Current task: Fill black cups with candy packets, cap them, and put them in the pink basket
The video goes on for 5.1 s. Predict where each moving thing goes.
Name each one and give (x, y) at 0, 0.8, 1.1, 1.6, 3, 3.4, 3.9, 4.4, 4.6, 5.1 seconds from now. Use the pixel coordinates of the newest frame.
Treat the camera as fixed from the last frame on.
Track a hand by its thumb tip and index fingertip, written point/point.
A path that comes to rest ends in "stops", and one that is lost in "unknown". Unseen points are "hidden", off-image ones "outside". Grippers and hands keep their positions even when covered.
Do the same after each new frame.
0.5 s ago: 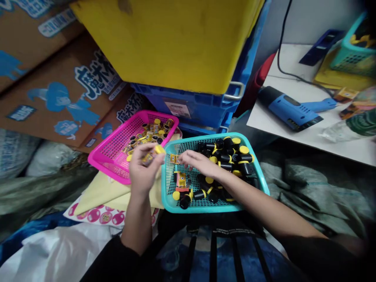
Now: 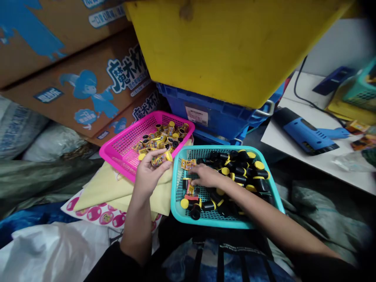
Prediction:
yellow printed wrapper: (159, 161) (184, 170) (153, 155) hidden hidden hidden hidden hidden hidden hidden
black cup with yellow cap: (164, 158) (191, 169) (157, 154) hidden hidden hidden hidden hidden hidden hidden
yellow printed wrapper: hidden hidden hidden hidden (196, 166) (198, 168) (191, 170) (200, 179) (201, 184) (196, 179)
black cup with yellow cap: hidden hidden hidden hidden hidden hidden hidden (217, 179) (216, 185) (207, 179)
left hand: (174, 163)/(166, 152) (194, 173)/(190, 161) (163, 152)/(154, 138) (182, 164)/(182, 160) (213, 172)/(204, 158) (211, 168)/(204, 160) (206, 171)/(202, 168) (215, 178)/(214, 173) (218, 179)/(217, 176) (226, 184)/(222, 174)
right hand: (188, 170)/(190, 175) (197, 165)/(189, 166) (193, 185)/(192, 179) (198, 174)/(193, 173) (213, 163)/(217, 170) (214, 162)/(214, 169) (219, 196)/(215, 188) (241, 180)/(235, 174) (237, 179)/(230, 179) (231, 183)/(226, 174)

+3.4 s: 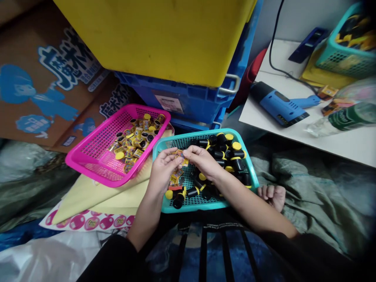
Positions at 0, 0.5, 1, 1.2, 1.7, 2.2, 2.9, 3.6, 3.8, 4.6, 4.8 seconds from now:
yellow printed wrapper: (182, 157) (176, 161) (185, 168) (186, 172) (181, 169) (185, 171) (179, 169) (102, 156) stops
black cup with yellow cap: hidden hidden (199, 166) (200, 171) (191, 167) (192, 171) (186, 168) (103, 156) stops
left hand: (182, 158)/(177, 151) (179, 161)/(178, 158) (188, 167)/(189, 162) (191, 168)/(192, 165) (199, 171)/(196, 161) (206, 176)/(201, 165) (195, 181)/(191, 169) (181, 174)/(181, 169) (178, 171)/(180, 164) (194, 168)/(184, 155) (192, 165)/(184, 159)
right hand: (184, 151)/(188, 158) (197, 183)/(195, 176) (210, 165)/(207, 160) (208, 165)/(204, 165) (203, 169)/(199, 161) (208, 168)/(199, 162) (194, 173)/(188, 172) (194, 197)/(188, 187) (193, 188)/(191, 180) (186, 162)/(191, 168) (197, 156)/(191, 159)

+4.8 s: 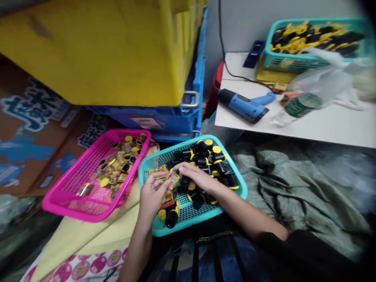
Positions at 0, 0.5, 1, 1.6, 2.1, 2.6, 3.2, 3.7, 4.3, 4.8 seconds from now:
yellow printed wrapper: (172, 179) (173, 178) (175, 181) (173, 186) (170, 187) (132, 180) (89, 172) stops
black cup with yellow cap: hidden (187, 170) (184, 174) (181, 183) (178, 183) (136, 179) (87, 173) stops
yellow printed wrapper: hidden hidden hidden hidden hidden hidden hidden (161, 183) (163, 174) (156, 173)
left hand: (173, 180)/(166, 175) (167, 179)/(167, 177) (171, 177)/(172, 174) (182, 188)/(178, 179) (182, 189)/(175, 178) (108, 180)/(87, 167) (137, 182)/(139, 176) (158, 184)/(150, 173) (165, 180)/(157, 168) (152, 176)/(153, 175)
right hand: (176, 169)/(173, 174) (186, 170)/(182, 162) (182, 179)/(180, 169) (182, 177)/(171, 177) (177, 178)/(169, 177) (163, 187)/(165, 183) (163, 186)/(165, 186) (169, 171)/(164, 173) (161, 177)/(173, 178) (178, 166)/(178, 156)

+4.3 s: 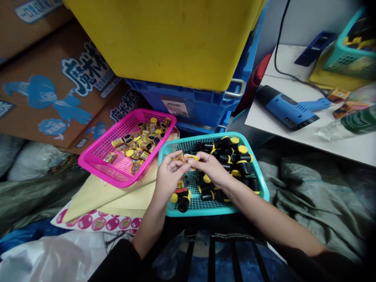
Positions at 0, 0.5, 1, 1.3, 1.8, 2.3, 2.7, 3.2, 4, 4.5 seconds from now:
yellow printed wrapper: (188, 159) (179, 157) (179, 159) (180, 160) (182, 162) (185, 168) (167, 164) hidden hidden hidden
black cup with yellow cap: hidden (195, 151) (199, 154) (196, 154) (193, 160) (193, 166) (174, 161) hidden hidden hidden
left hand: (190, 165)/(182, 152) (176, 159)/(176, 158) (173, 160)/(177, 158) (176, 161)/(180, 158) (184, 166)/(183, 156) (196, 173)/(191, 162) (175, 165)/(169, 156) (160, 163)/(159, 155) (189, 167)/(182, 152) (173, 157)/(172, 155)
right hand: (188, 162)/(196, 166) (198, 156)/(200, 147) (195, 158)/(194, 148) (200, 158)/(196, 147) (195, 167)/(193, 156) (196, 160)/(185, 161) (199, 152)/(186, 157) (179, 174)/(179, 174) (184, 159)/(191, 162) (206, 169)/(202, 163)

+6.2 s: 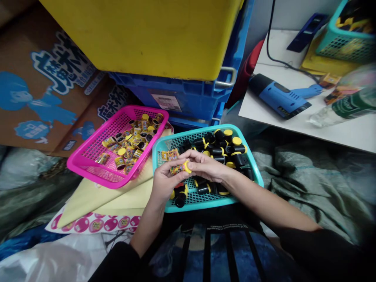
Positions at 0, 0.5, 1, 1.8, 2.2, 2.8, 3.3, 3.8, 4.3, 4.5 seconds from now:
yellow printed wrapper: (176, 169) (133, 157) hidden hidden hidden hidden hidden hidden hidden hidden
black cup with yellow cap: (184, 167) (140, 152) hidden hidden hidden hidden hidden hidden hidden hidden
yellow printed wrapper: hidden hidden hidden (186, 162) (176, 154) (178, 156) (181, 157) (187, 154) (191, 153) (191, 156)
black cup with yellow cap: hidden hidden hidden hidden hidden hidden (196, 151) (203, 153) (204, 152) (200, 153)
left hand: (187, 173)/(183, 162) (149, 155)/(141, 146) (146, 159)/(146, 152) (185, 163)/(175, 147) (177, 152)/(173, 150) (177, 155)/(174, 152) (181, 157)/(179, 155) (187, 154)/(184, 152) (197, 154)/(193, 148) (199, 158)/(195, 150)
right hand: (188, 167)/(180, 159) (176, 157)/(174, 160) (178, 170)/(178, 171) (188, 152)/(185, 156) (186, 152)/(191, 154) (189, 159)/(187, 156) (202, 147)/(197, 141) (209, 146)/(203, 142) (207, 145)/(207, 144) (202, 155)/(201, 147)

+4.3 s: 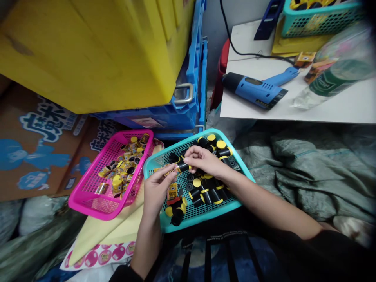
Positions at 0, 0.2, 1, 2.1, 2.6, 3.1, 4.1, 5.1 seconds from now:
yellow printed wrapper: (171, 172) (171, 175) (170, 185) hidden hidden hidden hidden hidden
black cup with yellow cap: (183, 168) (178, 170) (179, 182) hidden hidden hidden hidden hidden
yellow printed wrapper: hidden hidden hidden hidden (168, 188) (170, 180) (158, 175) (171, 175)
left hand: (175, 172)/(173, 166) (179, 176)/(174, 167) (183, 187)/(176, 176) (128, 186)/(128, 179) (142, 182)/(146, 178) (165, 183)/(158, 168) (152, 175)/(153, 171) (166, 173)/(166, 168)
right hand: (183, 161)/(186, 159) (179, 173)/(180, 163) (179, 176)/(170, 173) (172, 185)/(173, 186) (169, 184)/(172, 183) (173, 172)/(170, 172) (177, 190)/(176, 186) (181, 169)/(179, 164)

